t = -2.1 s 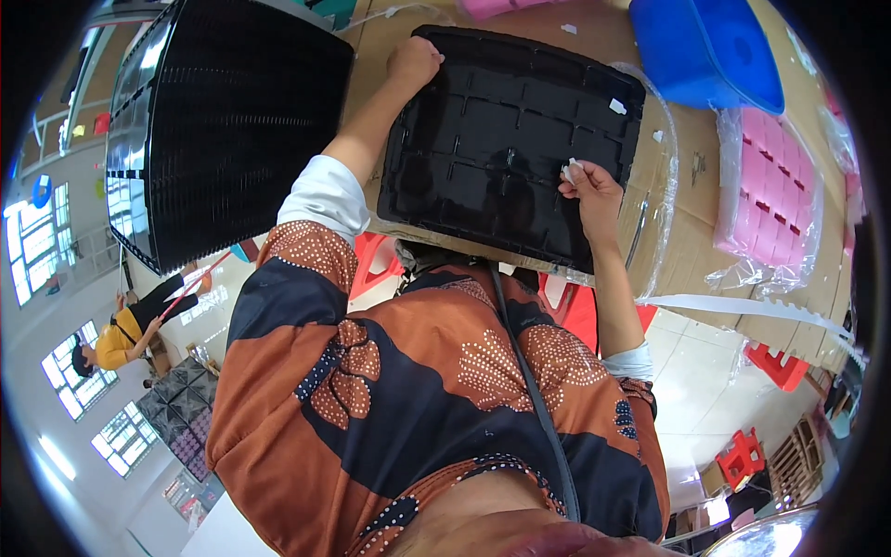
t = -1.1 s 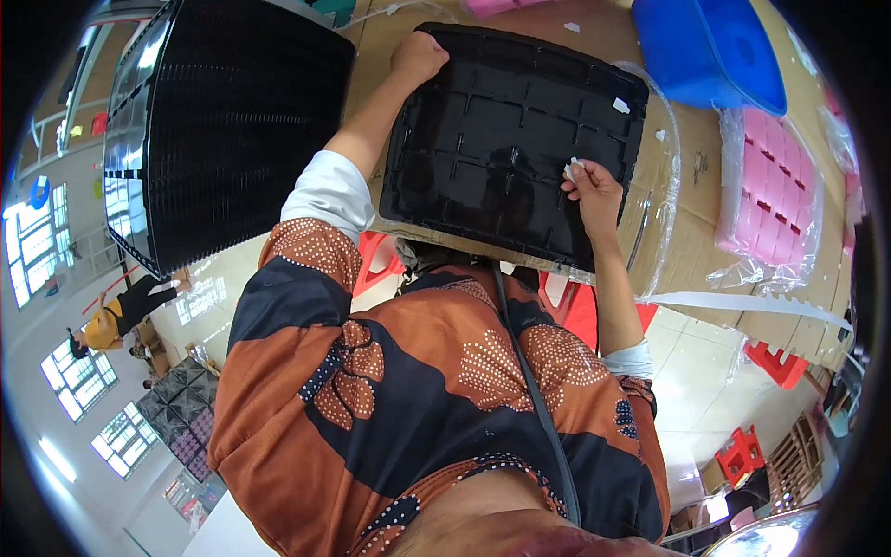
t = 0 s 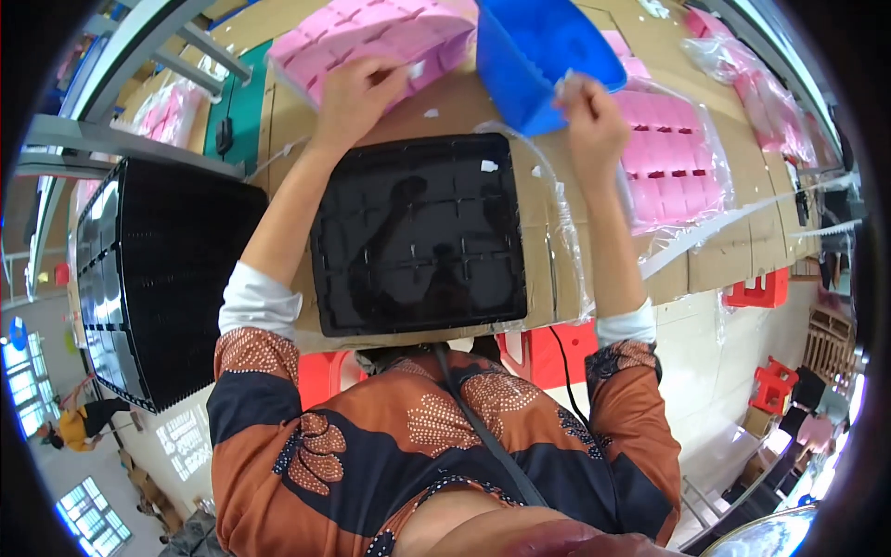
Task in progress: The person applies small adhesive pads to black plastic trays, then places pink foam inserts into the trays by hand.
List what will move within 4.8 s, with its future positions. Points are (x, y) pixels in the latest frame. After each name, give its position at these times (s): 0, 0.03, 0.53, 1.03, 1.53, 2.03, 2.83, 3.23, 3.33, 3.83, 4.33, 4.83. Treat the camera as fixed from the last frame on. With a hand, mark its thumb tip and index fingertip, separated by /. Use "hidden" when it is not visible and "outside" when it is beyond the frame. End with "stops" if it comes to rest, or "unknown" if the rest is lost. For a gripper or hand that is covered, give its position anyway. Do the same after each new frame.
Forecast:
bunch of white backing paper scraps: (565, 85) (579, 67) hidden hidden hidden hidden hidden hidden hidden hidden hidden hidden
white pad backing paper: (415, 70) (441, 55) hidden hidden hidden hidden hidden hidden hidden hidden hidden hidden
left hand: (398, 81)/(396, 80) (427, 63)/(423, 60) (552, 46)/(544, 38) (489, 161)/(482, 160) (487, 162)/(481, 161) (487, 159)/(482, 160) (483, 163)/(477, 159) (483, 161)/(479, 158) (479, 161)/(474, 159) (488, 163)/(478, 162) (484, 160)/(479, 160) (473, 158)/(471, 158)
right hand: (558, 102)/(554, 98) (577, 76)/(574, 70) (602, 88)/(602, 82) (521, 228)/(519, 223) (516, 236)/(515, 232) stops

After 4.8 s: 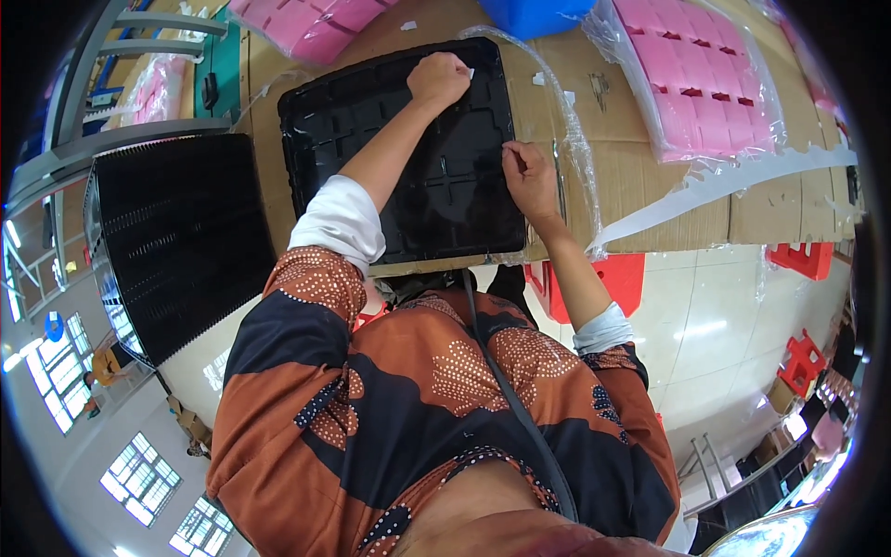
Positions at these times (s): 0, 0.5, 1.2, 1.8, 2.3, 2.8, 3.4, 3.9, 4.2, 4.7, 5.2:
pink foam insert sheet: (696, 75) (696, 75) (701, 75) (711, 66) (509, 100) (413, 141) (406, 150) (404, 160) stops
left hand: (462, 71)/(462, 71) outside outside (710, 86)/(684, 43) (425, 133)/(429, 122) (354, 175)/(360, 166) (336, 180)/(338, 167) (377, 147)/(357, 118) (469, 98)/(450, 63) (484, 100)/(465, 65) unknown
right hand: (509, 152)/(508, 146) (619, 102)/(618, 97) (668, 74)/(670, 72) (723, 56)/(717, 56) (479, 110)/(484, 98) (528, 162)/(552, 147) (531, 159)/(535, 155) (519, 180)/(528, 160) (509, 179)/(520, 160) (511, 186)/(523, 164) (510, 191)/(522, 169)

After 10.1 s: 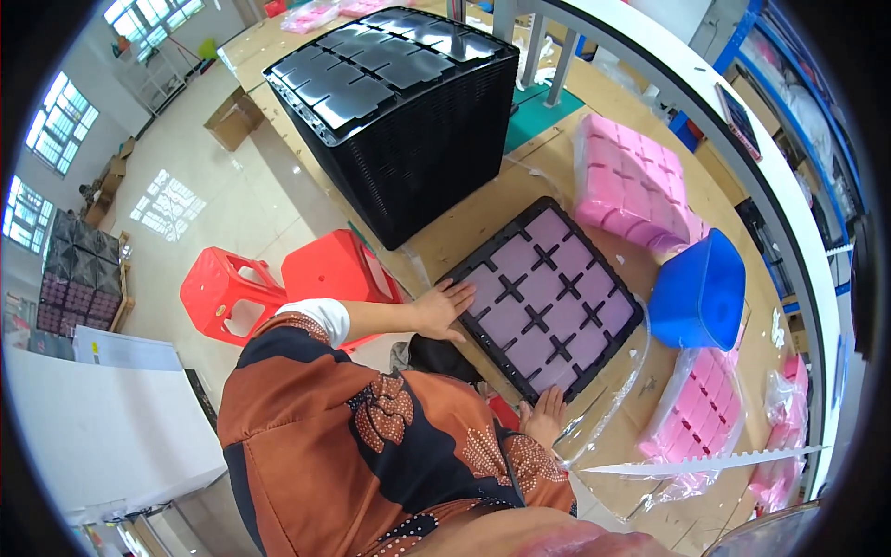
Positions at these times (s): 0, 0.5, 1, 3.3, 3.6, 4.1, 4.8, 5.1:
black plastic tray: (544, 301) (544, 308) (551, 304) (528, 163) (548, 140) (467, 82) (379, 53) (383, 55)
left hand: (461, 338)/(472, 295) (452, 320)/(471, 299) (456, 313)/(470, 301) (428, 204)/(434, 203) (441, 215)/(447, 214) (375, 140)/(388, 129) (340, 83)/(348, 86) (336, 96)/(312, 99)
right hand: (526, 404)/(550, 392) (571, 391)/(574, 395) (581, 392)/(581, 394) (534, 279)/(526, 281) (541, 286)/(534, 289) (541, 190)/(539, 196) (468, 69)/(466, 78) (457, 68)/(459, 77)

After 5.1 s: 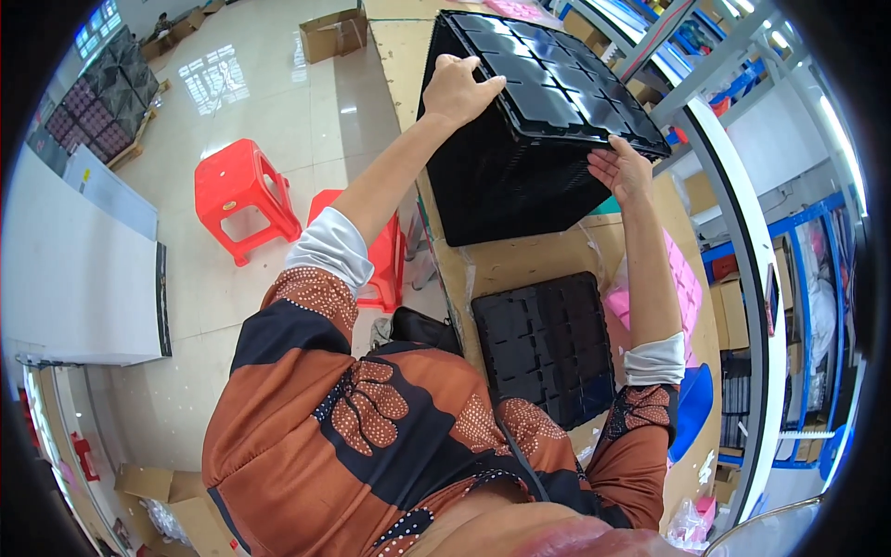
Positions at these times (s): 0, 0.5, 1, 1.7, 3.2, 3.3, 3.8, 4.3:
long white adhesive pad strip: hidden hidden hidden (695, 504) (621, 357) (624, 366) (646, 383) (634, 372)
left hand: (506, 87)/(475, 71) (494, 90)/(475, 68) (487, 92)/(467, 78) (621, 325)/(628, 324) (592, 348)/(589, 347) (597, 356)/(592, 354) (613, 373)/(604, 372) (614, 357)/(601, 359)
right hand: (610, 134)/(604, 140) (611, 138)/(630, 154) (600, 194)/(616, 185) (635, 508)/(645, 520) (573, 380)/(585, 377) (587, 378)/(601, 377) (603, 378)/(613, 377) (602, 390)/(605, 391)

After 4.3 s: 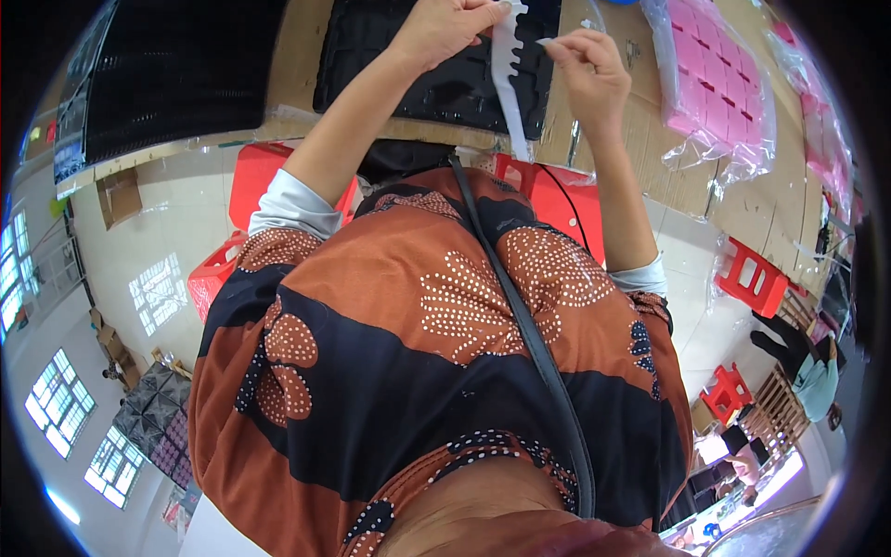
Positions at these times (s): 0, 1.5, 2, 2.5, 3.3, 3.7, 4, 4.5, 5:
long white adhesive pad strip: (507, 21) (534, 25) outside outside outside outside (555, 43) (607, 93) (557, 13)
small white adhesive pad: (544, 42) (524, 93) stops
small white adhesive pad: hidden (519, 47) (560, 9) (534, 4) outside stops
small white adhesive pad: hidden hidden hidden hidden (500, 14) (484, 21) outside outside outside
left hand: (501, 10)/(500, 25) (525, 32)/(521, 33) (497, 4)/(499, 8) outside outside outside (530, 47)/(530, 42) (540, 93)/(539, 89) (534, 16)/(534, 13)
right hand: (550, 51)/(554, 48) (523, 60)/(529, 52) (565, 12)/(566, 14) (535, 0)/(537, 2) (511, 43)/(516, 23) (505, 53)/(510, 45) outside outside (554, 31)/(553, 25)

